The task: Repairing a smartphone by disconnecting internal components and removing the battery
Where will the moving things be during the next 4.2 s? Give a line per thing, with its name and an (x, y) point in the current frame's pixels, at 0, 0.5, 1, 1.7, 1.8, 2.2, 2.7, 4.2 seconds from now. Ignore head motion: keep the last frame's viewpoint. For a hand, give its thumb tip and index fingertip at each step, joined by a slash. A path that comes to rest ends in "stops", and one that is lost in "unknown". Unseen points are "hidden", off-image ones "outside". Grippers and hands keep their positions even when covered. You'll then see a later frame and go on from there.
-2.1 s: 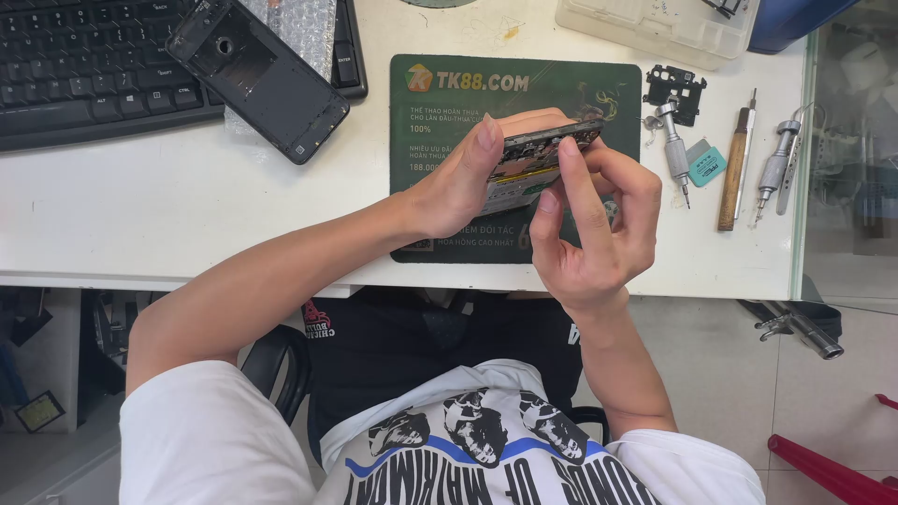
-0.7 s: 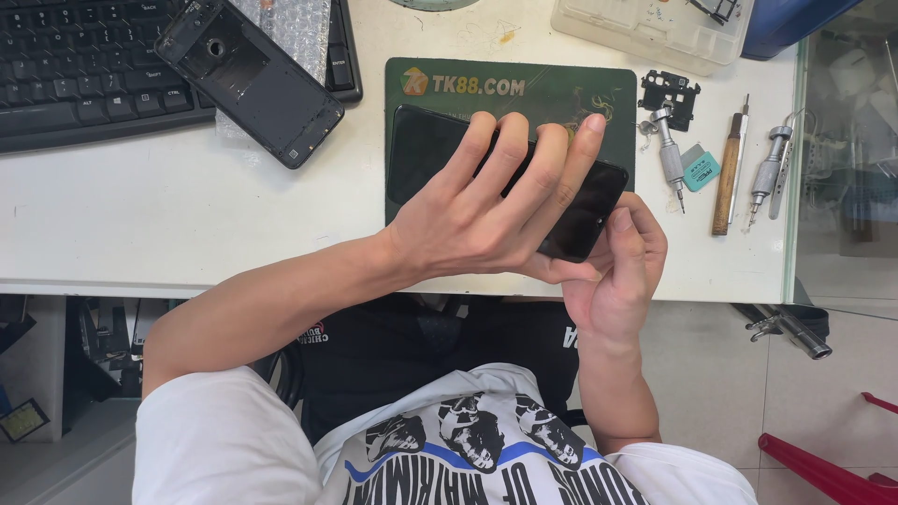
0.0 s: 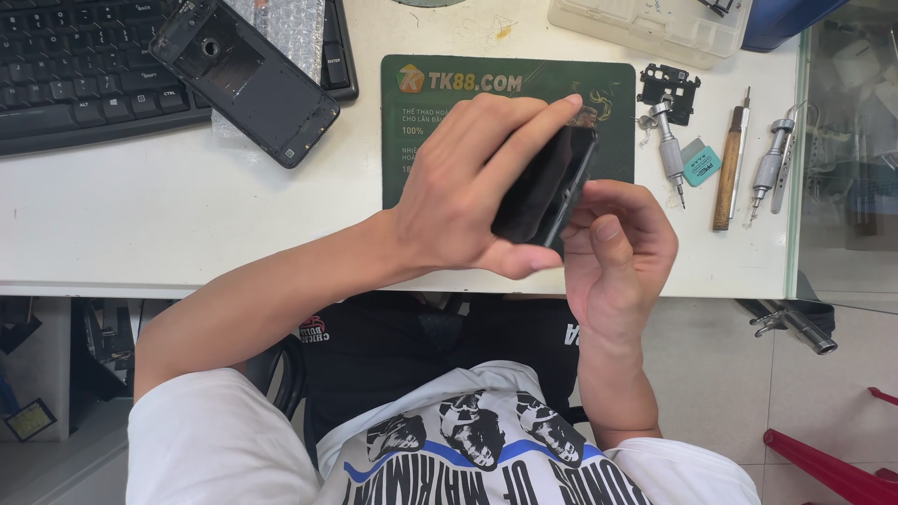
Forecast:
opened smartphone with exposed battery: (533, 180) (492, 147) (498, 149) (494, 148) (494, 148) (496, 149) stops
left hand: (546, 267)/(569, 107) (438, 42)/(558, 96) (448, 54)/(554, 105) (439, 56)/(545, 103) (438, 56)/(544, 104) (443, 54)/(548, 107) (448, 56)/(554, 112) (453, 50)/(544, 129)
right hand: (605, 220)/(590, 190) (554, 176)/(553, 172) (521, 178)/(522, 173) (520, 167)/(518, 172) (523, 167)/(517, 173) (534, 172)/(527, 179) (542, 185)/(539, 187) (544, 177)/(546, 189)

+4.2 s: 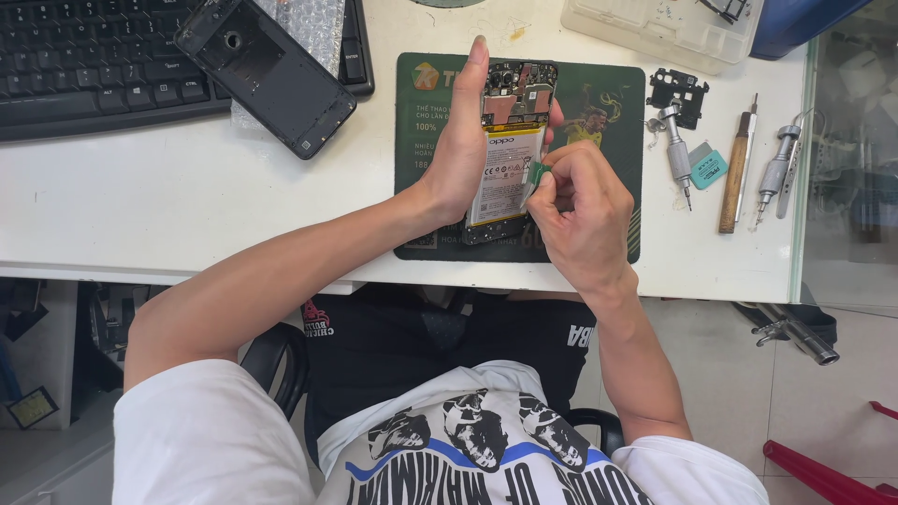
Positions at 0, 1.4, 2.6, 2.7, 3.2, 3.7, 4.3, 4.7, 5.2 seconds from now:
opened smartphone with exposed battery: (509, 151) (517, 162) (526, 155) (524, 153) (527, 156) (526, 156) (529, 150) stops
left hand: (472, 47)/(557, 127) (492, 56)/(574, 148) (491, 57)/(588, 151) (494, 61)/(568, 147) (494, 65)/(518, 51) (489, 71)/(503, 57) (482, 71)/(572, 136) (499, 52)/(569, 145) (505, 52)/(559, 151)
right hand: (554, 176)/(556, 188) (544, 182)/(562, 208) (555, 179)/(580, 206) (553, 179)/(580, 212) (558, 182)/(574, 219) (561, 181)/(569, 228) (543, 169)/(571, 180) (557, 172)/(577, 199) (559, 174)/(580, 202)

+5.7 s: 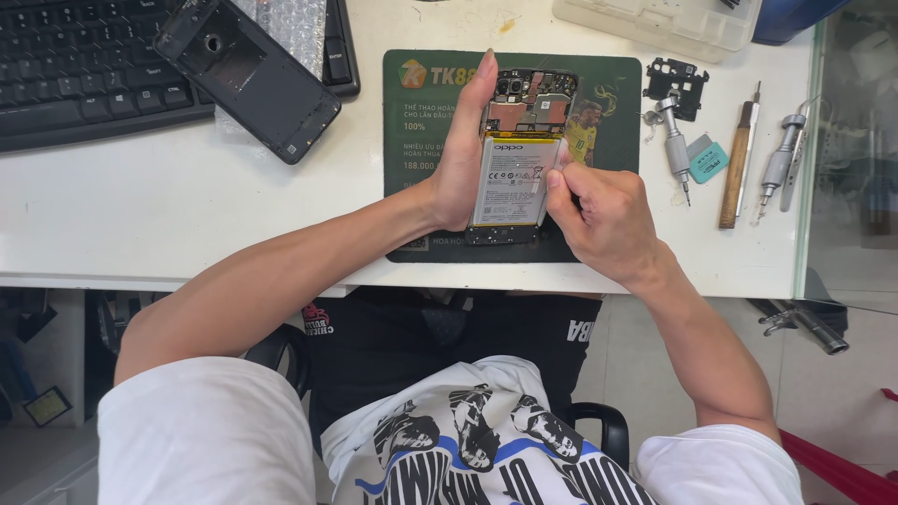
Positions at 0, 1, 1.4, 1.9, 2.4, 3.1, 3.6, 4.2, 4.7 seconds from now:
opened smartphone with exposed battery: (519, 156) (527, 138) (553, 130) (556, 139) (562, 138) (570, 137) (568, 133) (552, 136) (545, 134)
teal pry tool with metal blade: (706, 159) (706, 159) (706, 159) (706, 159) (706, 159) (712, 154) (742, 143) (582, 135) (564, 130)
left hand: (483, 60)/(551, 150) (466, 71)/(571, 103) (543, 132)/(557, 73) (526, 151)/(550, 107) (534, 145)/(571, 95) (519, 138)/(563, 96) (523, 137)/(564, 94) (512, 144)/(563, 87) (511, 133)/(566, 84)
right hand: (555, 177)/(586, 211) (576, 136)/(600, 167) (597, 113)/(623, 123) (588, 125)/(598, 126) (596, 116)/(599, 132) (705, 162)/(714, 140) (731, 141)/(738, 131) (614, 114)/(599, 130) (595, 111)/(582, 127)

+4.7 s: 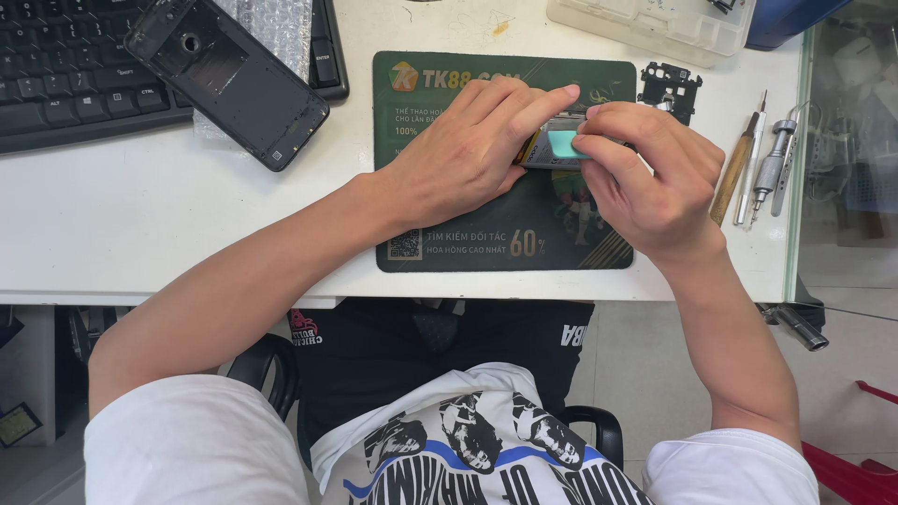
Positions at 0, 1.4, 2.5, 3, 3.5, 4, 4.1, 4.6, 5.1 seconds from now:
opened smartphone with exposed battery: (544, 143) (543, 143) (554, 145) (553, 147) (557, 148) (558, 150) (559, 151) (561, 153) (550, 147)
teal pry tool with metal blade: (565, 142) (561, 142) (584, 117) (589, 111) (595, 105) (583, 99) (583, 99) (583, 99) (574, 161)
left hand: (508, 141)/(568, 94) (508, 133)/(572, 100) (507, 152)/(566, 95) (505, 141)/(574, 98) (510, 138)/(575, 103) (521, 126)/(577, 108) (523, 124)/(578, 111) (536, 133)/(583, 114) (514, 154)/(566, 112)
right hand: (597, 122)/(584, 138) (599, 125)/(580, 139) (592, 119)/(581, 97) (581, 108)/(582, 100) (573, 113)/(580, 94) (574, 107)/(585, 95) (575, 104)/(584, 98) (576, 104)/(586, 98) (593, 159)/(588, 148)

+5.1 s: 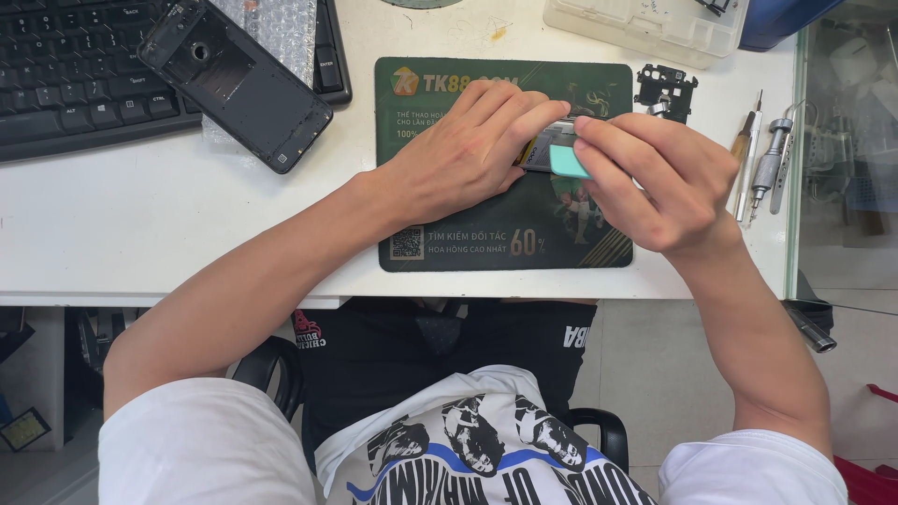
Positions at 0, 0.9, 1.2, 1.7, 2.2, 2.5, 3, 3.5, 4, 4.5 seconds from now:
opened smartphone with exposed battery: (547, 146) (560, 145) (560, 146) (561, 145) (559, 145) (561, 146) (561, 148) (565, 150) (566, 150) (558, 144)
teal pry tool with metal blade: (568, 157) (621, 150) (621, 154) (619, 150) (618, 144) (626, 138) (630, 119) (633, 115) (635, 118) (625, 121)
left hand: (512, 153)/(561, 111) (517, 124)/(577, 103) (519, 123)/(577, 103) (512, 124)/(577, 104) (526, 127)/(579, 105) (519, 127)/(579, 104) (514, 123)/(576, 110) (532, 131)/(581, 118) (533, 131)/(580, 113) (516, 131)/(572, 96)
right hand: (586, 154)/(582, 145) (637, 162)/(631, 134) (636, 168)/(632, 139) (636, 164)/(630, 134) (623, 143)/(628, 129) (620, 127)/(625, 123) (622, 120)/(637, 97) (622, 121)/(635, 94) (624, 121)/(637, 108) (656, 114)/(641, 101)

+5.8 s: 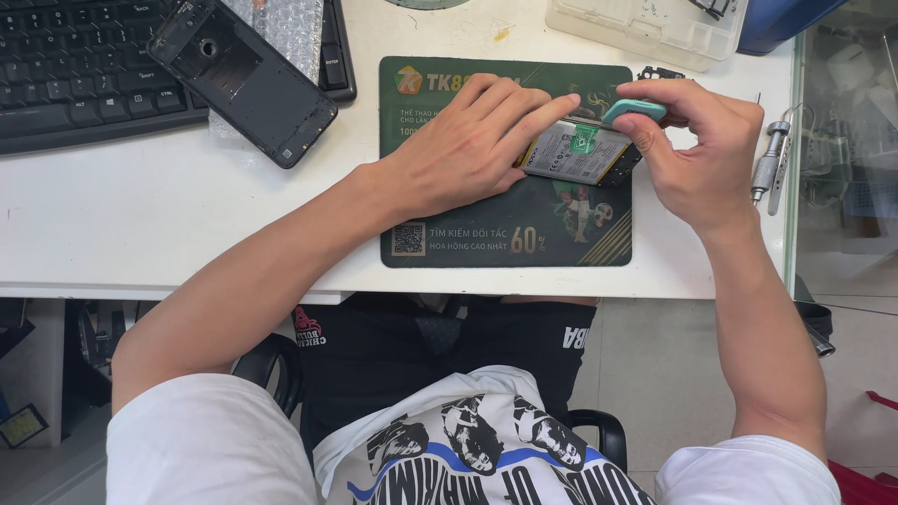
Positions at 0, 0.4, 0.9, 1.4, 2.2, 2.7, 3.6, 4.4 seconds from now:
opened smartphone with exposed battery: (558, 146) (558, 146) (546, 146) (545, 152) (545, 158) (532, 147) (536, 154) (506, 122)
teal pry tool with metal blade: (633, 109) (669, 105) (582, 183) (601, 137) (609, 149) (599, 171) (651, 137) (651, 137)
left hand: (514, 151)/(571, 98) (514, 165)/(565, 101) (523, 185)/(556, 95) (525, 185)/(552, 96) (515, 157)/(531, 69) (535, 144)/(543, 45) (530, 145)/(537, 25) (451, 15)/(553, 111)
right hand: (618, 110)/(624, 93) (661, 105)/(652, 103) (574, 186)/(569, 169) (589, 138)/(587, 131) (604, 149)/(601, 139) (597, 166)/(592, 155) (559, 172)/(591, 166) (540, 140)/(575, 171)

